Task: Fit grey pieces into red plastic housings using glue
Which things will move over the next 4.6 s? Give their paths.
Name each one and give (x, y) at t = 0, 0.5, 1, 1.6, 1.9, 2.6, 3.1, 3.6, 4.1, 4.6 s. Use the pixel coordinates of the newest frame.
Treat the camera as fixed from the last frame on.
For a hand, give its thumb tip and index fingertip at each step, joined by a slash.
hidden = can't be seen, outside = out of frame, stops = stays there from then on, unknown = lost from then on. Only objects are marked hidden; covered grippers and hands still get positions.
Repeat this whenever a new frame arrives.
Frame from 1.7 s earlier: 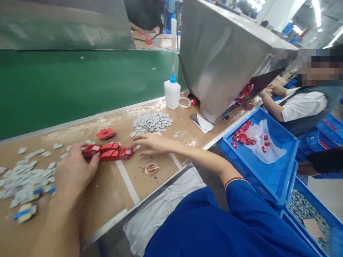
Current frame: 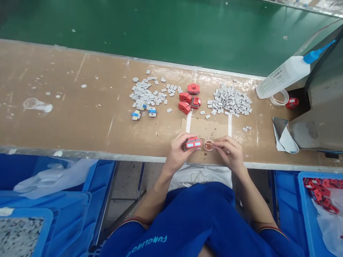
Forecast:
red plastic housing: (194, 144) (193, 149) (194, 151) (193, 150) (189, 149) (184, 145) (193, 150) (198, 150) (194, 145) (193, 148)
thin glue applicator stick: (211, 145) (214, 143) (201, 149) (208, 148) (211, 148) (214, 148) (214, 148) hidden hidden hidden
small grey plastic piece: hidden hidden hidden hidden hidden hidden (219, 148) (204, 148) (199, 145) (200, 148)
left hand: (202, 147)/(198, 138) (200, 154)/(199, 142) (198, 154)/(199, 145) (198, 154)/(198, 145) (195, 154)/(194, 141) (186, 152)/(184, 135) (197, 157)/(198, 139) (203, 158)/(202, 140) (201, 151)/(201, 138) (199, 157)/(198, 136)
right hand: (215, 146)/(210, 146) (219, 143)/(221, 146) (206, 153)/(210, 155) (213, 152)/(215, 153) (218, 147)/(218, 139) (239, 116)/(234, 117) (219, 148)/(217, 148) (207, 148)/(203, 148) (204, 148)/(195, 147) (205, 150)/(199, 145)

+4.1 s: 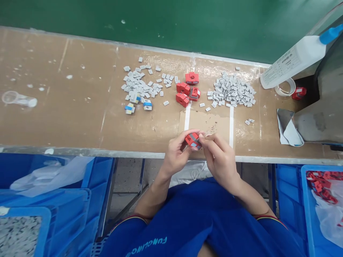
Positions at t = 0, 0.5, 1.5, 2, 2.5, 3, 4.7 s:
red plastic housing: (193, 141) (193, 144) (195, 148) (192, 147) (188, 148) (188, 151) hidden
red plastic housing: (182, 99) (182, 99) (182, 99) (182, 99) (182, 99) (182, 99) (179, 120)
left hand: (201, 147)/(201, 132) (199, 154)/(198, 131) (196, 153)/(206, 140) (198, 159)/(201, 138) (193, 160)/(197, 140) (192, 161)/(197, 143) (195, 116)/(185, 110)
right hand: (204, 144)/(195, 143) (205, 146)/(199, 141) (202, 150)/(199, 152) (202, 151)/(200, 154) (199, 153)/(197, 155) (199, 154)/(198, 160) outside/(335, 154)

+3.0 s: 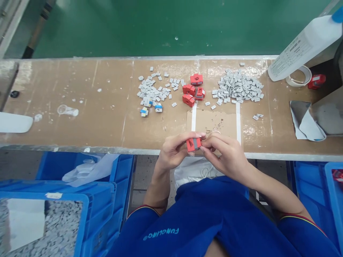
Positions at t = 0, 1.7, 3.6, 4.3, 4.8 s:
red plastic housing: (188, 100) (191, 117) hidden hidden (197, 130)
left hand: (198, 153)/(201, 136) (199, 112)/(191, 108) unknown
right hand: (203, 147)/(204, 153) outside outside outside (233, 153)/(232, 138)

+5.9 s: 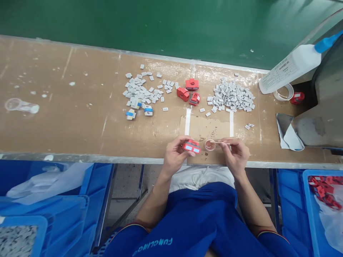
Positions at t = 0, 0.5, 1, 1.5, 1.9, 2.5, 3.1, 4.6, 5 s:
red plastic housing: (191, 147) (193, 148) (193, 148) (190, 145) (189, 143) (194, 142) (199, 143) (195, 142) (190, 142)
thin glue applicator stick: (220, 143) (204, 145) (203, 145) (216, 147) stops
left hand: (198, 154)/(193, 141) (201, 155)/(195, 143) (201, 154)/(195, 142) (194, 149)/(191, 137) (193, 149)/(191, 134) (200, 151)/(198, 132) (205, 152)/(204, 134) (202, 152)/(199, 132) (196, 152)/(197, 134)
right hand: (221, 144)/(224, 146) (207, 148)/(209, 149) (210, 149)/(210, 150) (216, 139)/(212, 128) (210, 113)/(206, 115) (209, 145)/(203, 142) (212, 143)/(206, 149) (205, 144)/(203, 145) (203, 149)/(196, 150)

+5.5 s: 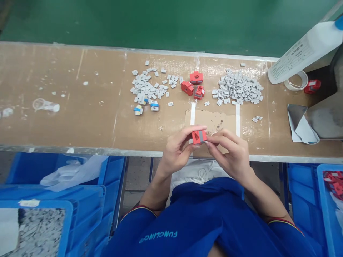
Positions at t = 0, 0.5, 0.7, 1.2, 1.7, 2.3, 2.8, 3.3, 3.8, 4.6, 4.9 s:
red plastic housing: (199, 136) (194, 136) (195, 135) (192, 135) (190, 137) (186, 139) (255, 145) outside hidden hidden hidden
red plastic housing: (187, 88) (187, 88) (187, 88) (187, 88) (187, 88) (187, 88) (187, 88) (187, 88) (182, 110) (198, 140) (199, 140)
left hand: (201, 146)/(204, 128) (197, 147)/(201, 129) (196, 147)/(199, 127) (195, 146)/(196, 129) (191, 146)/(194, 130) (188, 147)/(189, 130) (204, 124)/(212, 96) (190, 87)/(182, 87) (182, 110)/(180, 106) (206, 147)/(199, 136) (207, 148)/(199, 135)
right hand: (208, 143)/(203, 142) (204, 141)/(200, 143) (204, 142)/(199, 143) (201, 141)/(200, 148) (199, 141)/(198, 148) (196, 142)/(196, 150) (269, 155)/(267, 164) outside (311, 154)/(310, 148) (220, 136)/(223, 140) (229, 134)/(230, 139)

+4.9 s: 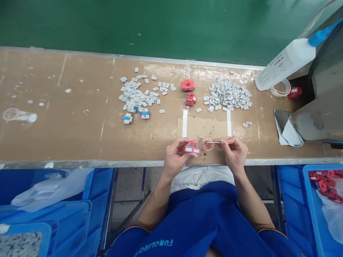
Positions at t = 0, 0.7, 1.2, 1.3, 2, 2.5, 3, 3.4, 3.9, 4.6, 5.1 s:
red plastic housing: (192, 148) (194, 150) (191, 148) (189, 148) (186, 148) (187, 148) (186, 148) (187, 151) (189, 151) stops
thin glue applicator stick: (214, 143) (200, 148) (211, 145) stops
left hand: (200, 156)/(191, 142) (201, 157)/(195, 144) (199, 154)/(193, 140) (198, 153)/(193, 140) (193, 154)/(190, 138) (193, 156)/(190, 140) (192, 152)/(192, 140) (194, 155)/(196, 144) (192, 158)/(196, 145) (193, 161)/(197, 150) (191, 161)/(195, 144)
right hand: (221, 141)/(222, 146) (203, 148)/(206, 153) (211, 150)/(212, 143) (212, 148)/(213, 131) (213, 109)/(211, 112) (195, 149)/(192, 152) (194, 146)/(192, 151) (196, 152)/(191, 155) (195, 153)/(194, 157) (197, 158)/(197, 163) (197, 158)/(195, 161)

